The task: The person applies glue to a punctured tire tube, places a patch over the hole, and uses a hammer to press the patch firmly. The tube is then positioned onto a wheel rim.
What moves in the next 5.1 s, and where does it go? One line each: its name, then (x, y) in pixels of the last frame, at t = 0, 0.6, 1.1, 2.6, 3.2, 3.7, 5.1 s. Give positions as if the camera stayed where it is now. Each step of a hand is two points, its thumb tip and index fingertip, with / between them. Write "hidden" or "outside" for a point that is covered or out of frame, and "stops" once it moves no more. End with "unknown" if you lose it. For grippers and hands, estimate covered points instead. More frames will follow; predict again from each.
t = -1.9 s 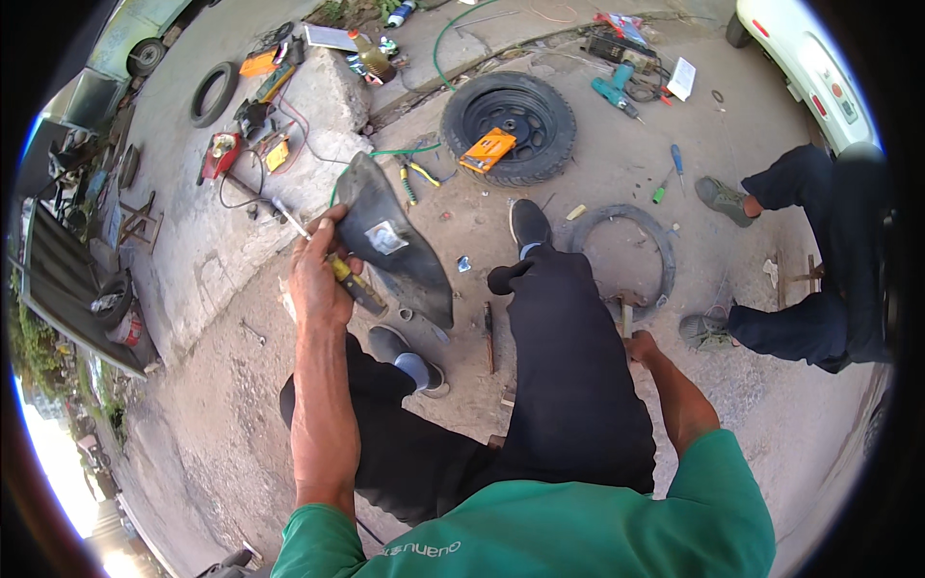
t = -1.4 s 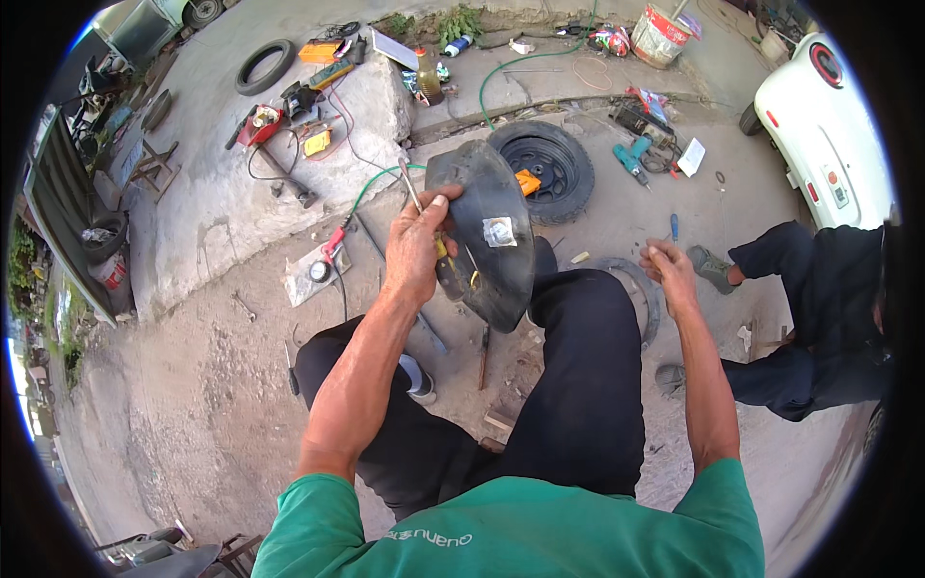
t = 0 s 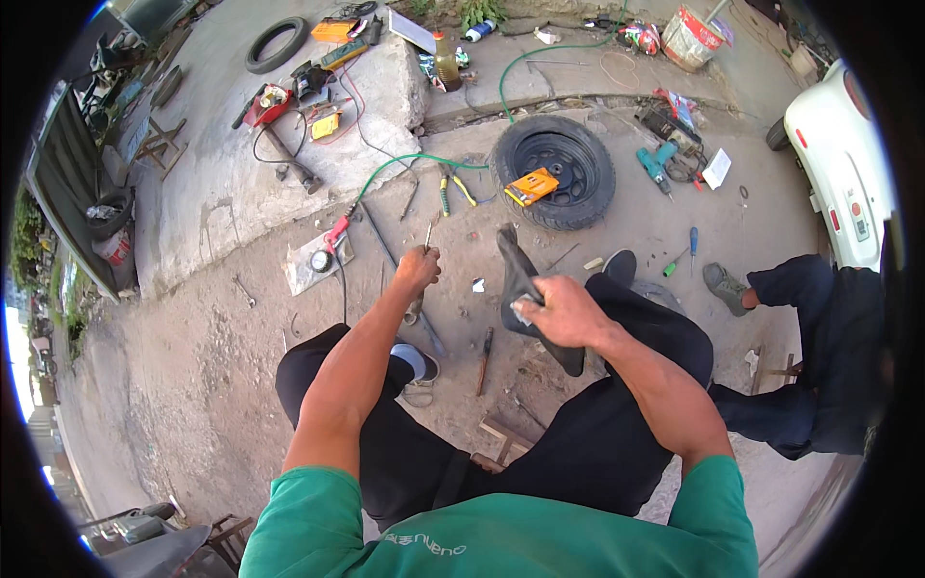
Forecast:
black rubber inner tube: (532, 301) (527, 355) (557, 326) (528, 333) (544, 333) (531, 367) (518, 369)
wheel with black tire and dark rim: (554, 172) (554, 172) (554, 172) (554, 172) (558, 177) (535, 237) (520, 277)
yellow and black screwdriver: (423, 267) (465, 244) stops
orange-yellow box: (532, 186) (532, 186) (539, 182) (438, 163) stops
left hand: (437, 250)/(436, 256) (458, 249)/(444, 241) (518, 195)/(512, 200) (493, 202)/(486, 193) (545, 233)/(547, 211) (531, 307)/(523, 285) (456, 258)/(446, 269)
right hand: (519, 309)/(534, 305) (551, 408)/(547, 399) (563, 392)/(561, 381) (554, 393)/(554, 384) (559, 396)/(560, 386) (556, 424)/(551, 416) (544, 429)/(544, 421)

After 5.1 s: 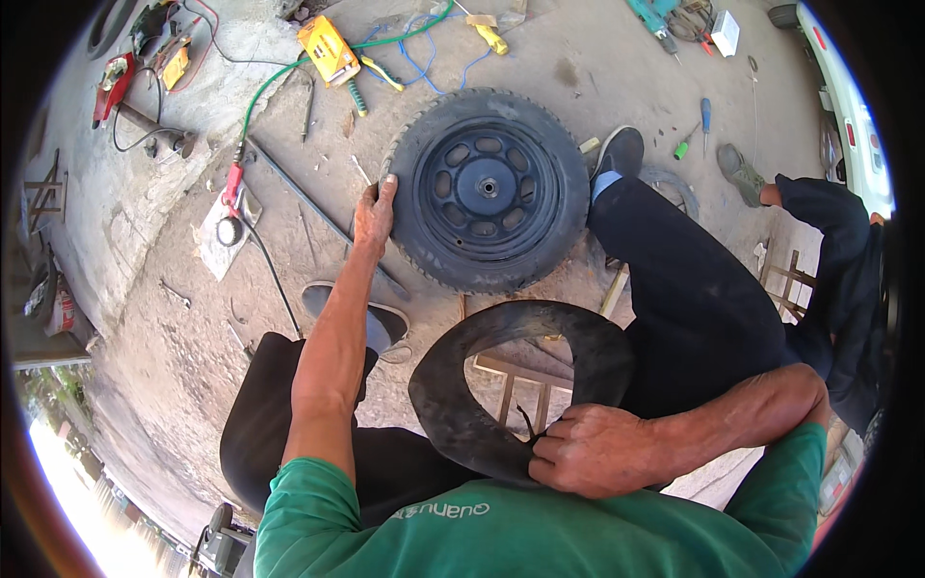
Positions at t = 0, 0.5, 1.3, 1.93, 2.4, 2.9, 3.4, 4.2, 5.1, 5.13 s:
black rubber inner tube: (517, 383) (524, 378) (532, 381) (535, 378) (546, 371) (541, 383) (499, 316) (519, 238) (512, 294) (505, 283)
wheel with black tire and dark rim: (487, 189) (487, 188) (487, 188) (487, 186) (481, 183) (452, 175) stops
yellow and black screwdriver: (369, 185) (353, 217) (319, 180) stops
left hand: (389, 176)/(380, 187) (366, 211)/(363, 207) (332, 183)/(315, 168) (483, 209)/(478, 150) (490, 200)/(473, 146) (469, 178)/(419, 152) (372, 184)/(375, 185) (374, 232)/(389, 225) (333, 216)/(450, 155) (285, 202)/(433, 129)
right hand: (563, 478)/(562, 464) (565, 470)/(568, 456) (567, 479)/(571, 463) (570, 474)/(575, 461) (576, 471)/(583, 457) (575, 472)/(577, 457) (583, 443)/(572, 415) (748, 282)/(701, 194) (686, 189)/(611, 150) (672, 178)/(605, 146)

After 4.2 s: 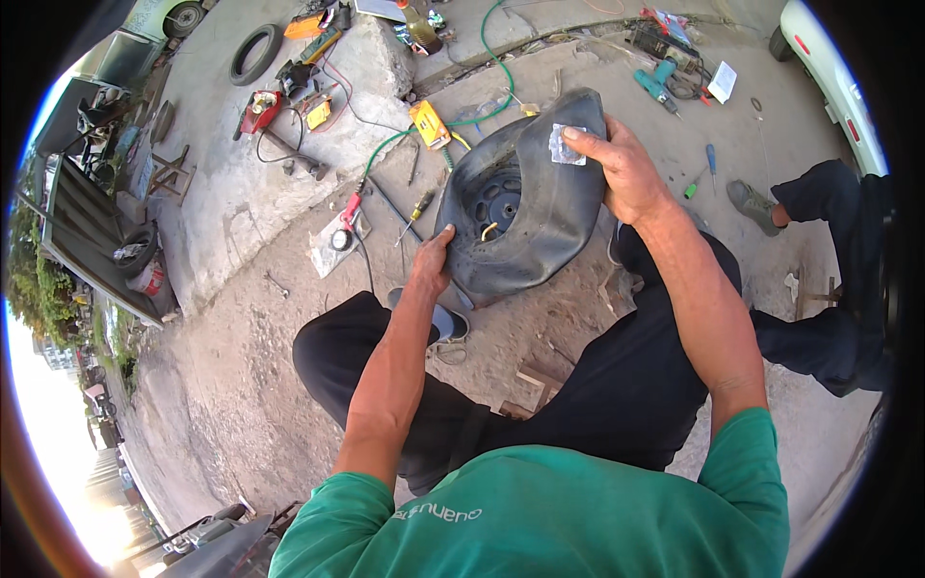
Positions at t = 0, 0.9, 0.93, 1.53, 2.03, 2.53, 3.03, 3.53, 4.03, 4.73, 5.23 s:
black rubber inner tube: (528, 202) (497, 176) (494, 172) (454, 167) (493, 170) (513, 200) (514, 196) (511, 187) (510, 187) (510, 191) (514, 200)
left hand: (453, 225)/(464, 229) (438, 130)/(469, 120) (427, 122)/(463, 110) (356, 126)/(405, 95) (403, 214)/(429, 210) (483, 249)/(482, 249) (527, 255)/(511, 232) (513, 238)/(505, 233) (513, 253)/(505, 237) (515, 286)/(516, 249) (518, 301)/(519, 279)
right hand: (569, 131)/(559, 122) (552, 122)/(539, 128) (553, 124)/(542, 131) (545, 178)/(532, 183) (572, 175)/(583, 165) (564, 248)/(573, 236) (551, 252)/(557, 214) (545, 242)/(545, 223) (552, 269)/(538, 230) (553, 276)/(536, 246) (559, 294)/(544, 273)

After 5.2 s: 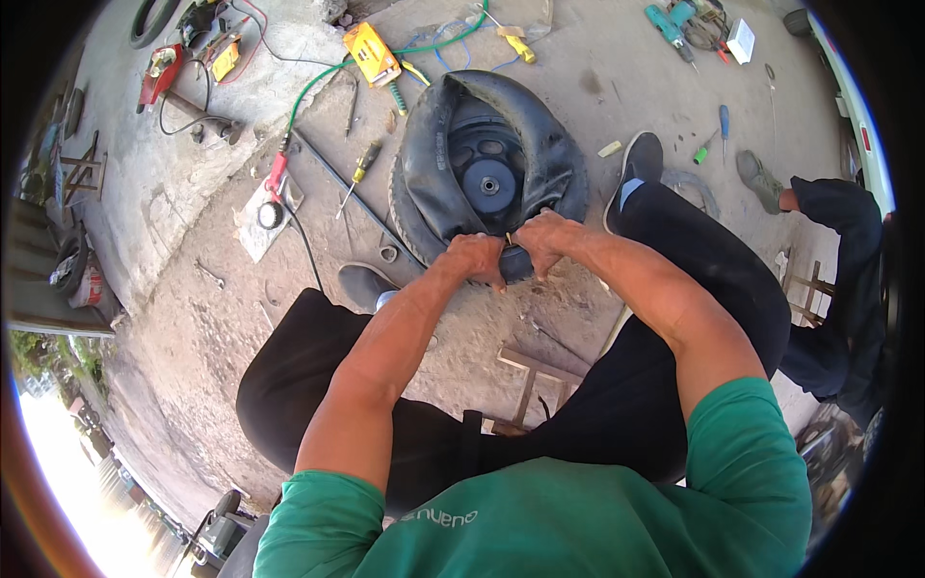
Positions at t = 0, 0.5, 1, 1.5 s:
left hand: (499, 291)/(497, 258) (497, 290)/(497, 249) (501, 294)/(499, 262) (503, 242)/(501, 228)

